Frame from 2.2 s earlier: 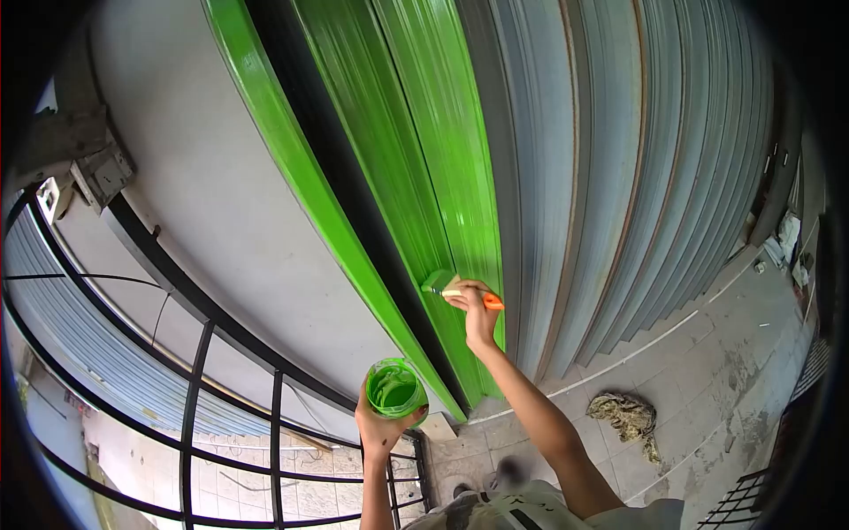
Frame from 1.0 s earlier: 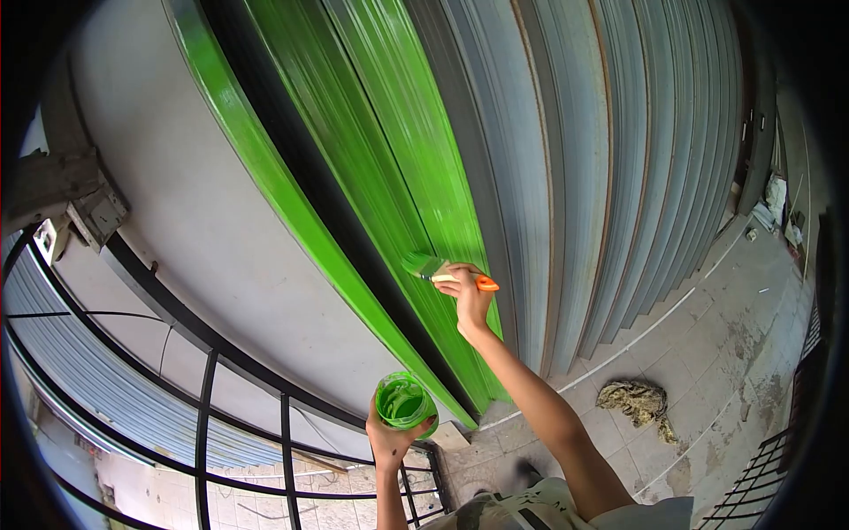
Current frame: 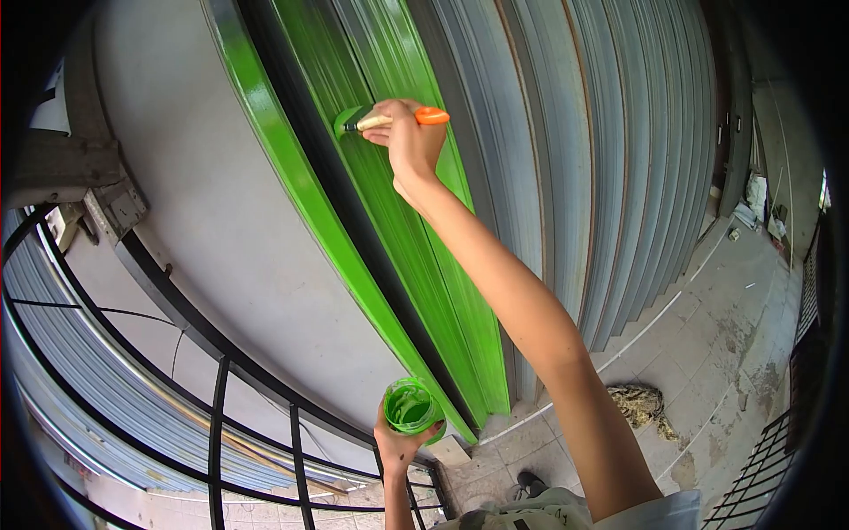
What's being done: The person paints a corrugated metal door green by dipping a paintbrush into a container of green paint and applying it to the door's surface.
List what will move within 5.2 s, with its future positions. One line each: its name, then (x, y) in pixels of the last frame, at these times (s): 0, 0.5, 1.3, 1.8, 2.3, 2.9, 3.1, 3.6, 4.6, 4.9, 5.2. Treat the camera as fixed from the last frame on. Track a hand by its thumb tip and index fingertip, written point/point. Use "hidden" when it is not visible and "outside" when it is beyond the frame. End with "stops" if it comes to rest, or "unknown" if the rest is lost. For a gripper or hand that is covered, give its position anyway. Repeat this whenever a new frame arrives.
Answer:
paintbrush with orange-tipped wooden handle: (382, 121) (413, 195) (419, 193) (451, 286) (410, 246) (416, 253) (445, 319) (411, 272) (421, 303) (398, 252) (389, 235)
clear jar of green paint: (411, 409) (407, 416) (407, 414) (405, 421) (397, 427) (388, 435) (388, 435) (397, 426) stops
left hand: (438, 423)/(402, 392) (433, 428)/(400, 398) (434, 427)/(402, 398) (431, 434)/(400, 404) (423, 440)/(390, 410) (415, 449)/(378, 416) (415, 447)/(377, 415) (426, 437)/(379, 411) stops
right hand: (390, 114)/(379, 117) (413, 182)/(407, 187) (419, 178)/(412, 184) (450, 264)/(442, 268) (415, 244)/(408, 246) (431, 254)/(422, 250) (451, 309)/(443, 308) (416, 285)/(405, 270) (427, 313)/(417, 305) (401, 261)/(391, 252) (393, 246)/(381, 238)

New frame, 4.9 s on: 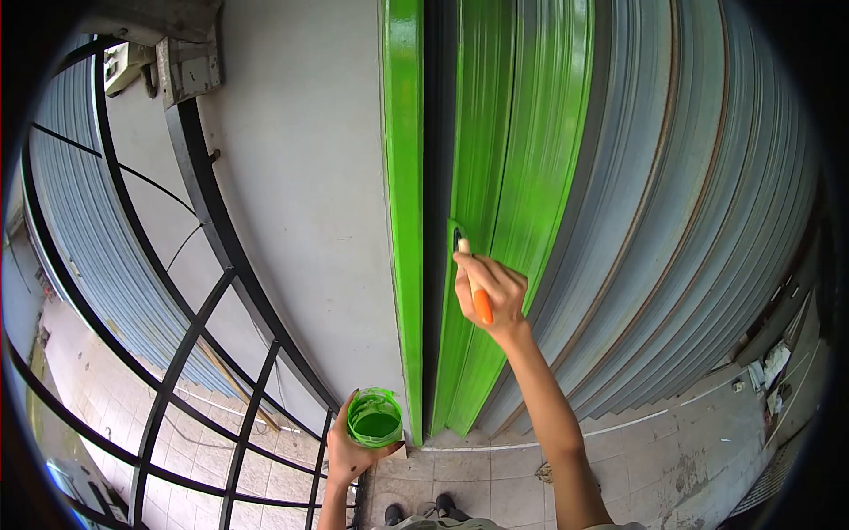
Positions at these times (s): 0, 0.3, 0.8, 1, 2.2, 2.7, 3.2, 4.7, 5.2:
paintbrush with orange-tipped wooden handle: (467, 260) (467, 239) (498, 192) (495, 265) (511, 239) (546, 41) (541, 30) (521, 47) (534, 28)
clear jar of green paint: (374, 420) (372, 419) (371, 415) (370, 417) (397, 432) (399, 436) (391, 426) (360, 409) (362, 413)
left hand: (401, 442)/(359, 394) (398, 441)/(358, 394) (400, 437)/(362, 390) (400, 437)/(364, 394) (428, 445)/(388, 410) (431, 449)/(392, 415) (422, 442)/(383, 405) (384, 435)/(354, 390) (388, 436)/(356, 392)
right hand: (464, 269)/(460, 256) (465, 252)/(458, 239) (500, 200)/(495, 188) (495, 261)/(489, 253) (511, 234)/(504, 232) (552, 31)/(531, 31) (543, 12)/(522, 11) (532, 32)/(510, 29) (545, 30)/(528, 21)

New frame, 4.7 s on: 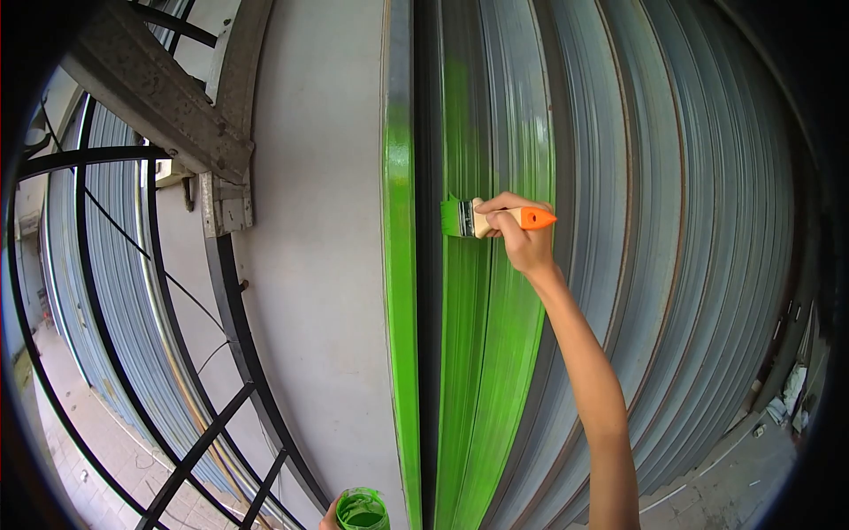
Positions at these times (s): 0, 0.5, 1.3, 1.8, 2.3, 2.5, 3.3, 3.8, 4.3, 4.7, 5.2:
paintbrush with orange-tipped wooden handle: (488, 219) (499, 196) (493, 369) (480, 442) (483, 441) (504, 393) (516, 343) (519, 497) (505, 499) (492, 498) (505, 498)
clear jar of green paint: (361, 511) (363, 514) (379, 523) (374, 521) (383, 521) (385, 520) (410, 518) (440, 512) (446, 507) (451, 507) (462, 508)
left hand: outside/(356, 496) outside/(358, 497) outside/(377, 506) outside/(376, 506) outside/(384, 504) outside/(386, 503) outside/(405, 500) outside/(419, 485) (458, 520)/(444, 482) (465, 519)/(451, 480) (470, 523)/(447, 481)
right hand: (496, 204)/(480, 203) (508, 197)/(495, 190) (504, 366)/(494, 363) (488, 436)/(481, 434) (492, 436)/(484, 433) (512, 388)/(504, 387) (522, 341)/(513, 341) (526, 498)/(516, 498) (498, 499)/(497, 493) (483, 492)/(489, 494) (496, 493)/(499, 493)

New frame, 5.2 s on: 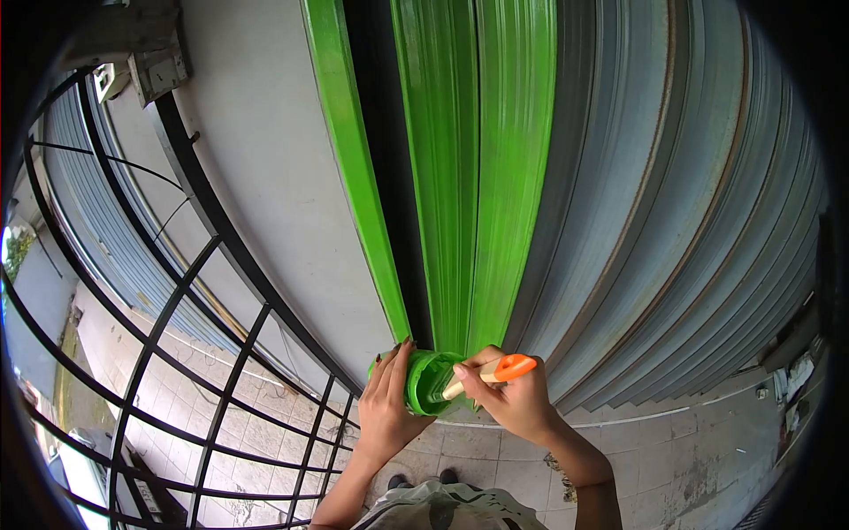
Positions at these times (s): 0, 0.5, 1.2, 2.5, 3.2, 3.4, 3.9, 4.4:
paintbrush with orange-tipped wooden handle: (467, 382) (486, 355) outside (509, 27) (503, 63) (496, 164) (511, 120) (489, 244)
clear jar of green paint: (424, 380) (424, 354) (395, 335) (368, 351) (369, 355) (370, 358) (366, 355) (359, 353)
left hand: (436, 401)/(406, 341) (449, 386)/(402, 321) (418, 365)/(397, 306) (381, 384)/(376, 330) (380, 388)/(374, 334) (381, 390)/(376, 336) (379, 386)/(371, 335) (375, 381)/(365, 332)
right hand: (455, 372)/(463, 373) (499, 349)/(499, 338) outside (514, 26)/(508, 24) (508, 58)/(498, 57) (502, 158)/(499, 155) (512, 122)/(508, 122) (492, 233)/(488, 232)

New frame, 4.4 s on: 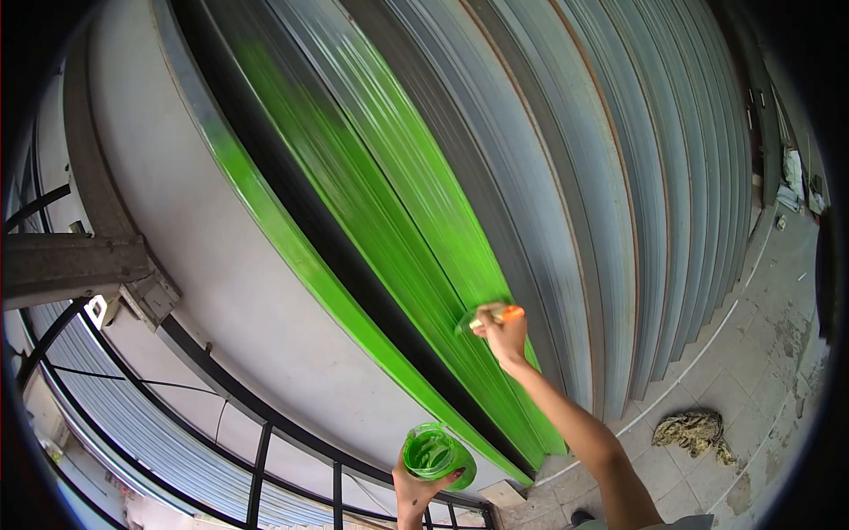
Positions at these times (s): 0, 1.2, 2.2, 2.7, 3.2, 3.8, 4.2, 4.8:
paintbrush with orange-tipped wooden handle: (483, 319) (364, 153) (524, 395) (671, 433) (746, 385) (742, 360) (711, 438) (677, 447)
clear jar of green paint: (435, 456) (425, 470) (431, 483) (508, 519) outside (621, 481) (627, 482) (636, 478)
left hand: (460, 469)/(431, 439) (447, 485)/(424, 452) (453, 500)/(429, 468) (537, 525)/(490, 506) (618, 525)/(589, 527) (635, 488)/(596, 482) (641, 478)/(620, 470) (651, 476)/(635, 451)
right hand: (480, 311)/(477, 312) (362, 136)/(357, 142) (524, 387)/(525, 384) (679, 426)/(678, 422) (754, 381)/(746, 384) (755, 354)/(749, 344) (715, 441)/(713, 428) (670, 452)/(677, 441)

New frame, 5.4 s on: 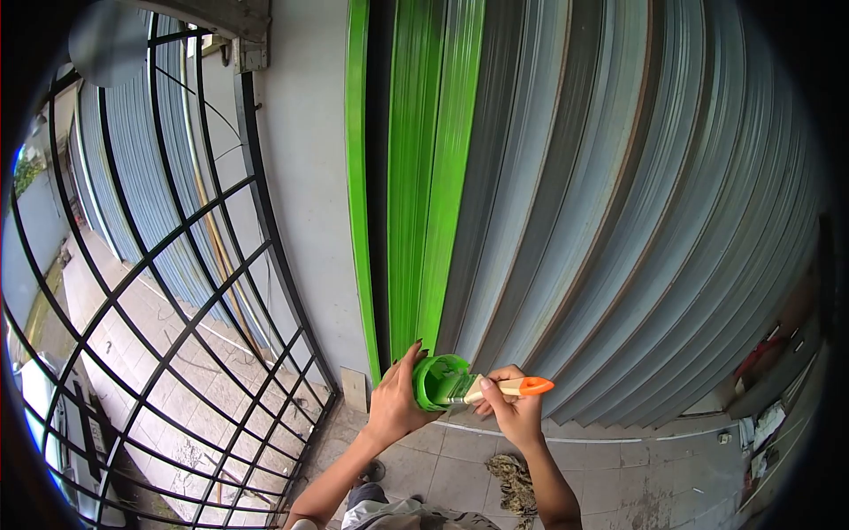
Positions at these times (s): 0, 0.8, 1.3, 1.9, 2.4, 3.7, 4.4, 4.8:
paintbrush with orange-tipped wooden handle: (483, 390) (484, 363) (419, 246) (426, 92) (431, 28) (419, 19) (415, 42) (427, 78)
clear jar of green paint: (435, 383) (431, 352) (395, 274) (384, 243) (364, 269) (359, 280) stops
left hand: (443, 406)/(418, 343) (440, 385)/(410, 318) (399, 304)/(383, 241) (385, 265)/(378, 218) (362, 293)/(365, 248) (355, 303)/(366, 261) stops
right hand: (482, 381)/(481, 382) (480, 366)/(493, 357) (418, 247)/(425, 239) (421, 99)/(428, 87) (435, 36)/(429, 26) (430, 21)/(415, 23) (420, 48)/(410, 47) (433, 84)/(419, 81)

